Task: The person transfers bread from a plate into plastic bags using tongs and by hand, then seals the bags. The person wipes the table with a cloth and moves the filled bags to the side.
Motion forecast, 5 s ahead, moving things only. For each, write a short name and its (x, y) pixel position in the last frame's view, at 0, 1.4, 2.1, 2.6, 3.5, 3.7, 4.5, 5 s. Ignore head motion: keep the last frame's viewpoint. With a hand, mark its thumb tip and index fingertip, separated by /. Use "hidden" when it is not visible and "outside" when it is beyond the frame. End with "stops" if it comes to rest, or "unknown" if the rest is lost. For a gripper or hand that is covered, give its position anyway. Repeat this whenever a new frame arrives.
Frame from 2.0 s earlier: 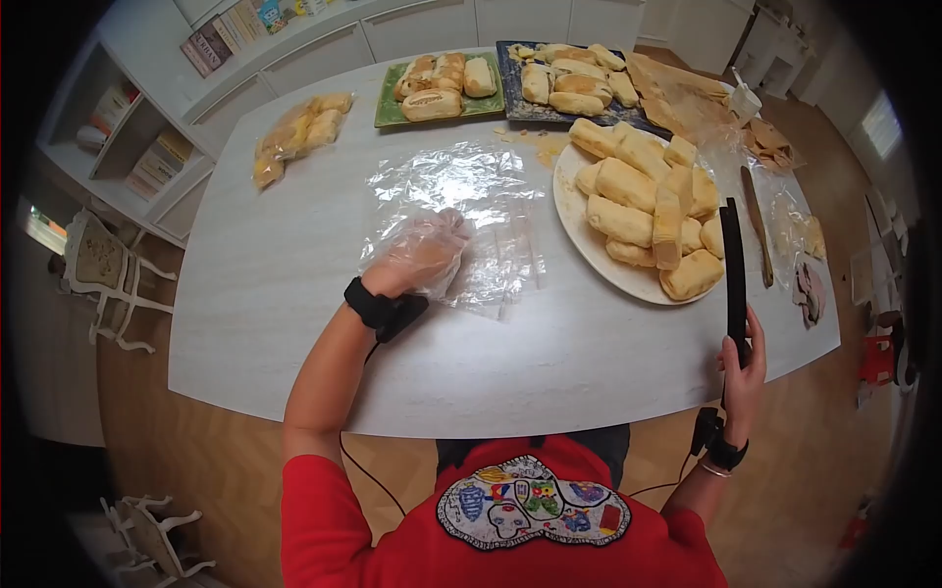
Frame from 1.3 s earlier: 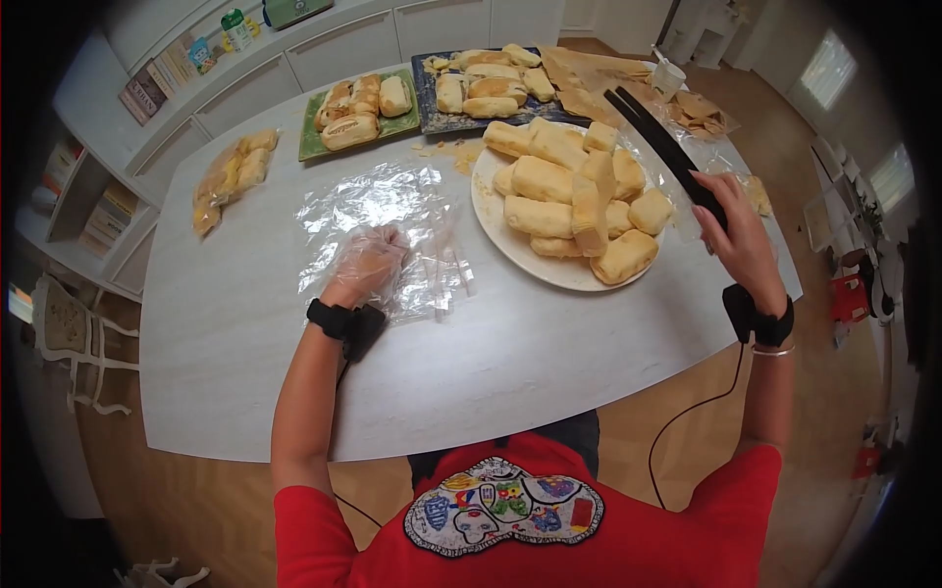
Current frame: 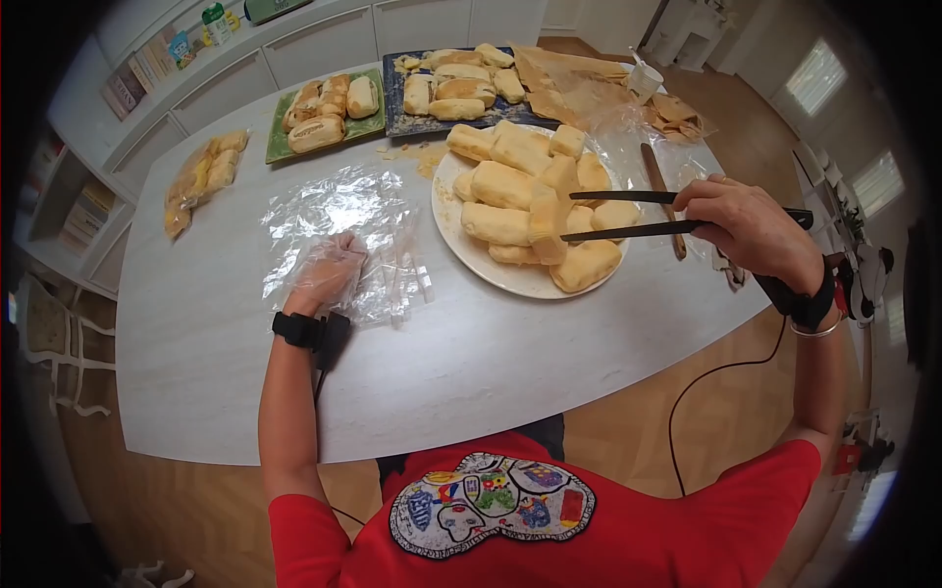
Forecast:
black tongs: (677, 215) (656, 223) (525, 245) (469, 241) (423, 247) (435, 243) (479, 265) (464, 271)
square yellow bread piece: (548, 225) (547, 209) (409, 263) (369, 278) (352, 262) (357, 263) (349, 265) (347, 266)
clear plastic bag: (353, 253) (353, 253) (353, 253) (337, 279) (330, 280) (332, 278) (328, 286) (328, 287)
left hand: (363, 258)/(363, 262) (359, 262)/(356, 268) (370, 309)/(348, 282) (337, 294)/(335, 292) stops
right hand: (701, 231)/(694, 220) (684, 240)/(685, 232) (548, 255)/(548, 249) (489, 245)/(485, 246) (427, 263)/(427, 265) (441, 256)/(439, 260) (480, 279)/(482, 273) (470, 283)/(466, 265)

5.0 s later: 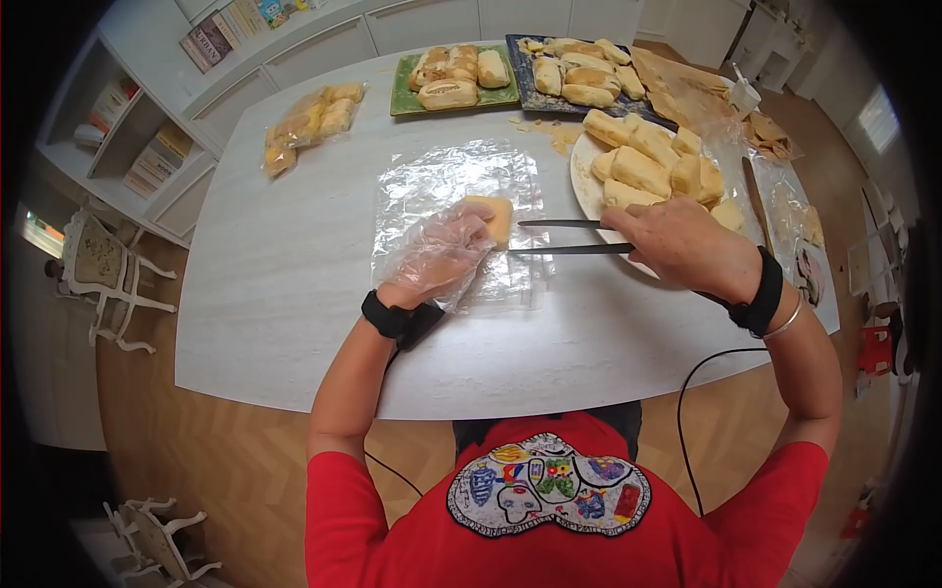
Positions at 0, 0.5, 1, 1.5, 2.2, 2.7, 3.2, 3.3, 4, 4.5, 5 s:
black tongs: (626, 237) (636, 226) (596, 224) (604, 233) (770, 209) (785, 242) (775, 233) (776, 237) (768, 251) (776, 240) (764, 219)
square yellow bread piece: (489, 220) (488, 220) (450, 204) (442, 204) (459, 195) stops
left hand: (488, 244)/(482, 237) (487, 245)/(484, 232) (485, 247)/(492, 225) (478, 242)/(480, 224) (460, 224)/(473, 207) (470, 222)/(476, 210) stops
right hand: (630, 249)/(629, 231) (658, 241)/(664, 226) (616, 242)/(611, 218) (628, 251)/(627, 230) (811, 250)/(807, 236) (815, 280)/(815, 268) (801, 260)/(798, 249) (800, 266)/(798, 255) (786, 278)/(786, 271) (788, 268)/(791, 260) (778, 247)/(781, 244)

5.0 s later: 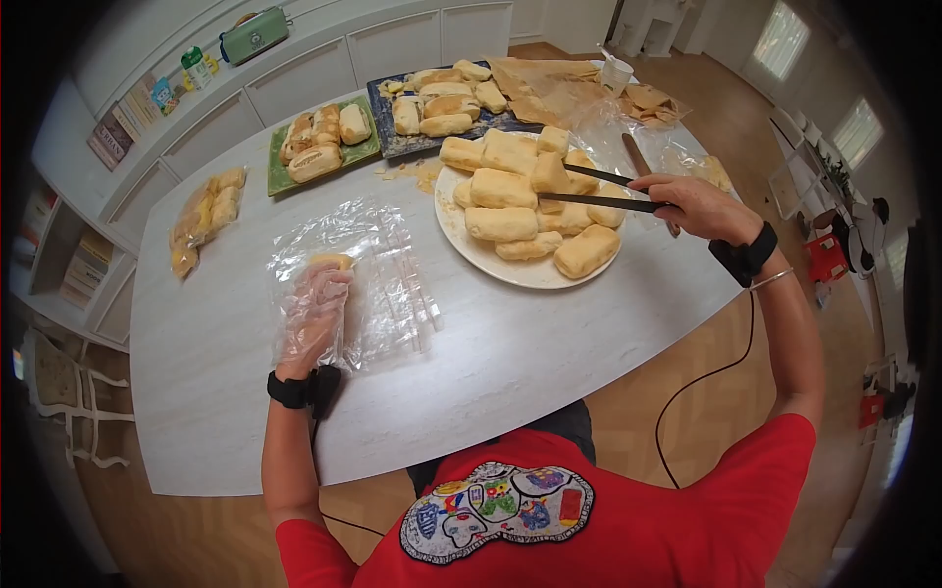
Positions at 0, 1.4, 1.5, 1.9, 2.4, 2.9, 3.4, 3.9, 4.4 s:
black tongs: (640, 194) (489, 220) (467, 223) (431, 257) (498, 244) (491, 271) (488, 267) (486, 267) (479, 268)
square yellow bread piece: (549, 179) (405, 272) (393, 275) (371, 320) (373, 320) (364, 319) (359, 324) (363, 321) (355, 322)
left hand: (343, 295)/(346, 282) (359, 287)/(356, 288) (364, 289)/(355, 285) (356, 302)/(345, 278) (340, 303)/(333, 285) (318, 309)/(321, 280) (321, 299)/(322, 258) (334, 293)/(319, 260) (328, 304)/(327, 273)
right hand: (663, 217)/(665, 212) (517, 217)/(513, 221) (479, 229)/(490, 232) (435, 264)/(445, 265) (522, 252)/(529, 242) (507, 277)/(513, 272) (502, 277)/(507, 265) (502, 277)/(503, 266) (494, 277)/(496, 268)

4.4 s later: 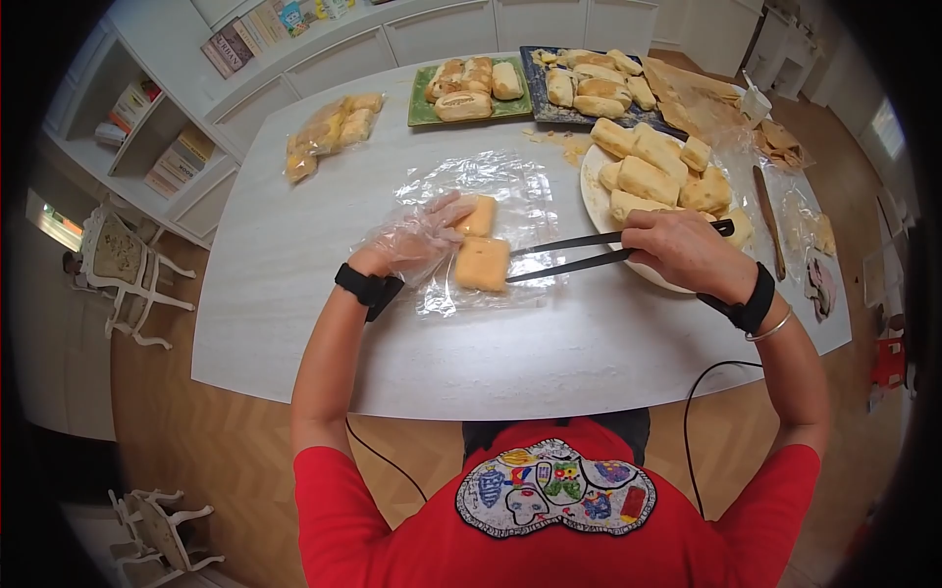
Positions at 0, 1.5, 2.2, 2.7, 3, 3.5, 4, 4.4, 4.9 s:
black tongs: (623, 247) (611, 209) (797, 213) (764, 235) stops
square yellow bread piece: (473, 216) (450, 219) (445, 220) (445, 220) (445, 220) (445, 220) (450, 208) (434, 184) (458, 217)
square yellow bread piece: (481, 265) (455, 266) (445, 259) (445, 259) (445, 259) (445, 259) (430, 253) (394, 215) (415, 232)
clear plastic bag: (477, 243) (470, 243) (475, 241) (475, 241) (475, 241) (464, 242) (436, 229) (423, 209) (446, 257)
left hand: (458, 240)/(462, 210) (444, 275)/(457, 236) (509, 318)/(507, 262) (507, 315)/(507, 280) (503, 312)/(506, 271) (480, 319)/(489, 289) (396, 283)/(406, 264) (352, 241)/(352, 223) (373, 274)/(383, 256)
right hand: (637, 259)/(640, 251) (623, 223)/(622, 215) (799, 236)/(804, 226) (764, 239)/(772, 227) (766, 177)/(762, 161) (497, 190)/(517, 185) (466, 144)/(475, 155) (476, 146)/(482, 157) (481, 214)/(494, 204)

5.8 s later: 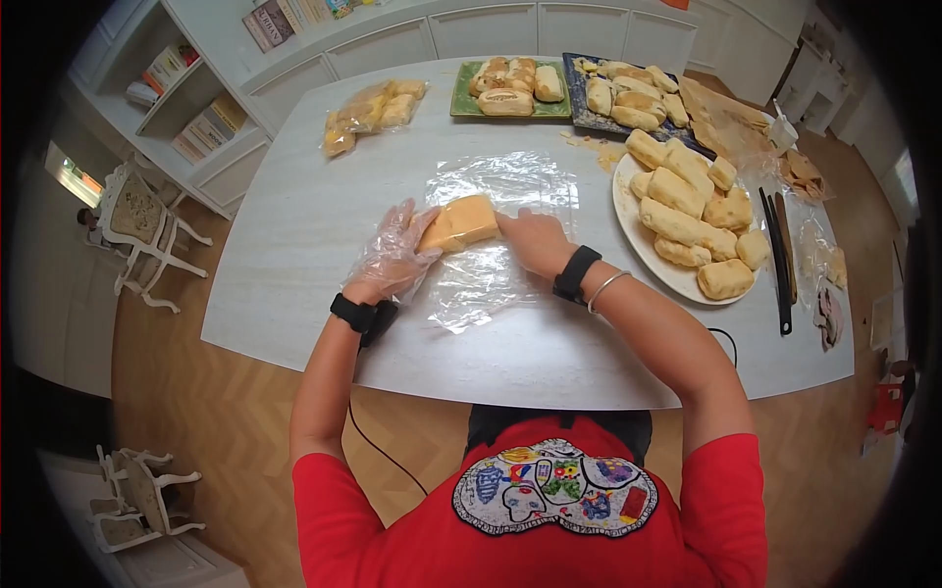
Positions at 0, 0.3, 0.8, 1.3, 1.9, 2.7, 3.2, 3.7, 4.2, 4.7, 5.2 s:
square yellow bread piece: (473, 219) (470, 221) (470, 221) (473, 218) (471, 217) (473, 216) (474, 216) (480, 228) (483, 218) (412, 170) (316, 195)
square yellow bread piece: (436, 231) (429, 235) (429, 235) (430, 232) (430, 233) (430, 231) (431, 231) (437, 242) (383, 234) (342, 229) (311, 226)
clear plastic bag: (467, 257) (468, 267) (462, 260) (453, 237) (459, 247) (461, 241) (458, 237) (456, 239) (471, 228) (396, 187) (313, 212)
left hand: (436, 249)/(432, 210) (392, 270)/(405, 228) (419, 321)/(428, 285) (388, 237)/(402, 255) (407, 289)/(413, 282) (444, 307)/(464, 280) (397, 259)/(405, 267) (384, 241)/(384, 247) (480, 260)/(478, 212) (417, 193)/(398, 177) (301, 209)/(298, 205)
right hand: (517, 236)/(498, 217) (553, 221)/(523, 205) (528, 259)/(506, 249) (508, 199)/(503, 221) (541, 242)/(517, 236) (528, 248)/(512, 247) (522, 213)/(518, 223) (521, 206)/(521, 223) (513, 197)/(519, 216) (519, 192)/(514, 207) (516, 206)/(510, 217)

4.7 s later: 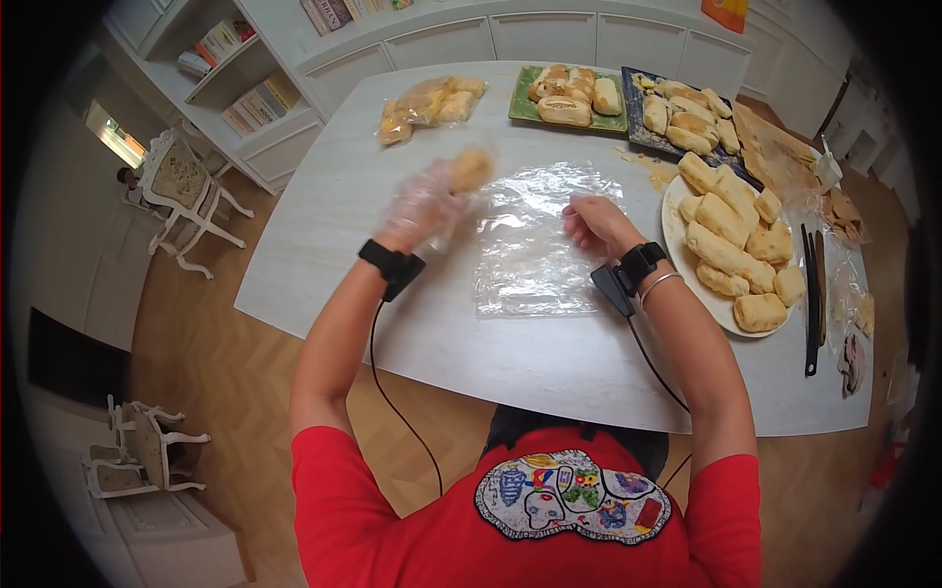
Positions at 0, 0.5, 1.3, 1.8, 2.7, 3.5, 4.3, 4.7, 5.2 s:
black tongs: (812, 301) (812, 301) (812, 301) (812, 301) (849, 269) (812, 277) (789, 259) stops
square yellow bread piece: (471, 168) (368, 181) stops
square yellow bread piece: (391, 218) (360, 211) (358, 204) stops
clear plastic bag: (453, 182) (364, 197) stops
stack of clear plastic bags: (545, 243) (545, 243) (566, 245) (571, 232) (563, 239) (563, 239) (559, 239) (554, 238) (564, 237)
left hand: (473, 191)/(456, 173) (351, 192)/(349, 189) (515, 238)/(522, 208) (569, 280)/(572, 242) (541, 271)/(536, 246) (537, 263)/(534, 248) (550, 292)/(549, 251) (567, 272)/(554, 235) (574, 269)/(561, 235)
right hand: (572, 202)/(565, 216) (567, 216)/(561, 225) (600, 250)/(596, 245) (832, 320)/(836, 320) (859, 298)/(862, 271) (823, 291)/(823, 287) (802, 270)/(800, 266) stops

